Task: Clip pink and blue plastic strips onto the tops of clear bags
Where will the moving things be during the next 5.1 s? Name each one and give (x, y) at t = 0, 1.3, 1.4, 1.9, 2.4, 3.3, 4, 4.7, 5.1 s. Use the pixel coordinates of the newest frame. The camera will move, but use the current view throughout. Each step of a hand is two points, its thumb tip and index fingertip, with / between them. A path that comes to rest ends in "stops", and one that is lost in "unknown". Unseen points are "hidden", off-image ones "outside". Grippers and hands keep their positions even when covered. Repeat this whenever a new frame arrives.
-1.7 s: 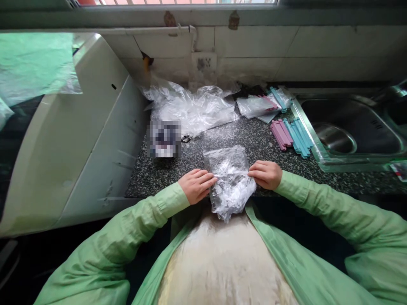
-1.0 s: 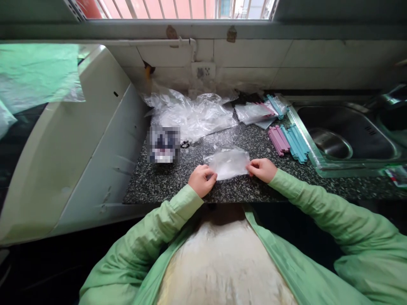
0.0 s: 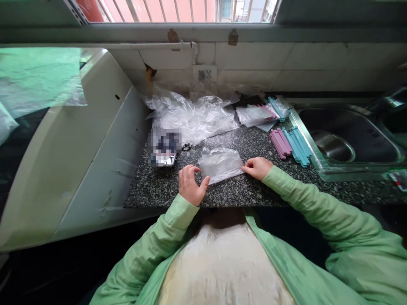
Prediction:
clear plastic bag: (221, 165) (225, 161) (228, 160) (231, 162) (231, 155) (231, 163) (224, 177) (221, 182) (217, 171)
left hand: (207, 177)/(202, 173) (216, 172)/(215, 168) (215, 169)/(216, 164) (215, 153)/(213, 160) (216, 148)/(214, 154) (218, 161)/(214, 168) (223, 165)/(217, 172) (224, 163)/(217, 170) (218, 155)/(213, 162)
right hand: (241, 168)/(247, 172) (249, 158)/(247, 160) (253, 154)/(252, 156) (253, 140)/(253, 144) (243, 139)/(246, 142) (235, 141)/(239, 143) (225, 153)/(230, 156) (219, 158)/(224, 160) (222, 157)/(225, 157)

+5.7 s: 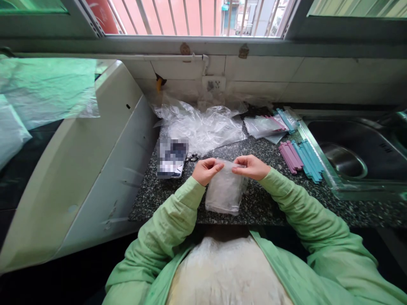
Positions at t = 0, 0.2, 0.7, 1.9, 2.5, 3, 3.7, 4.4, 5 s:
clear plastic bag: (225, 187) (223, 182) (222, 180) (221, 179) (230, 192) (231, 193) (227, 183) (222, 179) (221, 174)
left hand: (226, 165)/(223, 167) (221, 160)/(219, 164) (218, 159)/(216, 161) (209, 152)/(211, 155) (226, 167)/(222, 168) (228, 170)/(222, 173) (222, 163)/(215, 167) (216, 160)/(209, 164) (212, 157)/(205, 162)
right hand: (231, 171)/(235, 171) (231, 169)/(235, 167) (233, 164)/(235, 163) (229, 167)/(231, 168) (230, 174)/(237, 175) (229, 175)/(235, 176) (227, 178)/(231, 179) (230, 182)/(234, 182) (237, 178)/(235, 176)

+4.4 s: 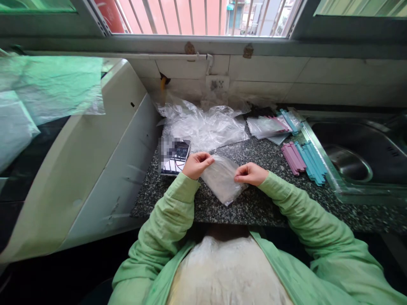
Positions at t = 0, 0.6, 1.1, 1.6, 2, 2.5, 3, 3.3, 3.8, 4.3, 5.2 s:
blue plastic clip strip: hidden hidden hidden hidden hidden hidden hidden hidden hidden (305, 162) (235, 157)
left hand: (218, 159)/(210, 163) (214, 156)/(207, 161) (215, 155)/(208, 161) (218, 160)/(211, 164) (221, 163)/(213, 166) (221, 161)/(219, 159) (227, 168)/(224, 168) (227, 169)/(223, 169) (226, 167)/(222, 167) (226, 167)/(224, 167) (223, 165)/(222, 164)
right hand: (231, 181)/(235, 182) (238, 178)/(236, 176) (239, 180)/(240, 180) (234, 181)/(237, 179) (235, 185)/(239, 183) (230, 180)/(234, 181) (238, 168)/(234, 164) (237, 165)/(241, 169) (260, 157)/(259, 155) (303, 171)/(309, 165) (249, 163)/(250, 160)

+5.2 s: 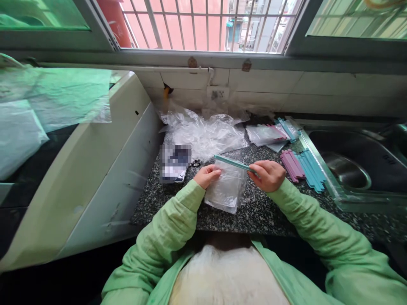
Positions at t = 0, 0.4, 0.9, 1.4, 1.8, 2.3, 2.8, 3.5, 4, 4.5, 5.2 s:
clear plastic bag: (226, 185) (225, 186) (223, 186) (224, 186) (224, 186) (225, 187) (225, 188) (226, 187) (226, 186) (223, 182) (221, 179)
blue plastic clip strip: (235, 164) (230, 168) (230, 172) (229, 173) (229, 174) (228, 175) (229, 175) (229, 174) (234, 172) (252, 170) (251, 164)
left hand: (224, 172)/(222, 171) (222, 168)/(221, 170) (217, 163)/(220, 172) unknown
right hand: (249, 170)/(251, 168) (245, 174)/(244, 172) (237, 180)/(240, 172) (235, 178)/(237, 175) (234, 178)/(236, 176) (235, 179)/(236, 177) (236, 179)/(236, 178) (236, 179)/(236, 177) (242, 176)/(243, 173) (259, 170)/(262, 167) (265, 162)/(263, 161)

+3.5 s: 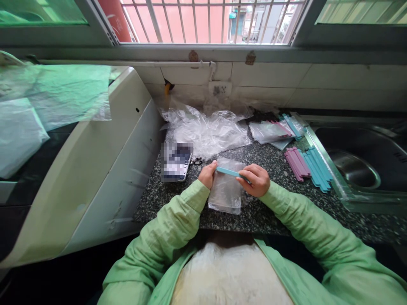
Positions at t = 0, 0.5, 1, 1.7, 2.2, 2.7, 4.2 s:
clear plastic bag: (228, 185) (228, 185) (225, 180) (223, 177) (221, 179) hidden (227, 180)
blue plastic clip strip: (231, 173) (236, 171) (255, 169) (254, 162) (253, 168) stops
right hand: (238, 178)/(238, 176) (245, 175)/(246, 171) (263, 169)/(265, 165) (268, 161)/(267, 160) (249, 170)/(249, 164) stops

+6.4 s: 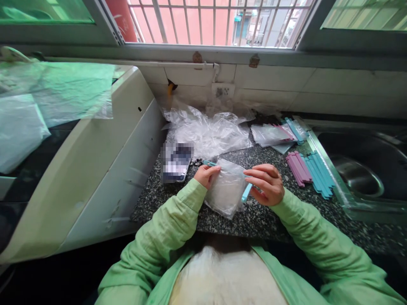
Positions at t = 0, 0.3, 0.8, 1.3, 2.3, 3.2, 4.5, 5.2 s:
clear plastic bag: (226, 189) (226, 189) (227, 189) (227, 189) (226, 190) (227, 200) (230, 199) (236, 188)
blue plastic clip strip: (245, 184) (245, 182) (232, 174) (227, 169) (227, 167) (230, 174) (231, 172) (242, 165)
left hand: (224, 166)/(217, 172) (223, 167)/(216, 172) (223, 167)/(219, 171) (225, 169)/(220, 170) (225, 167)/(221, 169) (231, 173)/(227, 176) (230, 172)/(224, 177) (235, 179)/(225, 184)
right hand: (249, 187)/(244, 182) (249, 186)/(242, 180) (245, 180)/(242, 175) (243, 176)/(239, 171) (242, 176)/(237, 170) (235, 181)/(237, 182) (238, 177)/(238, 180) (247, 170)/(247, 171)

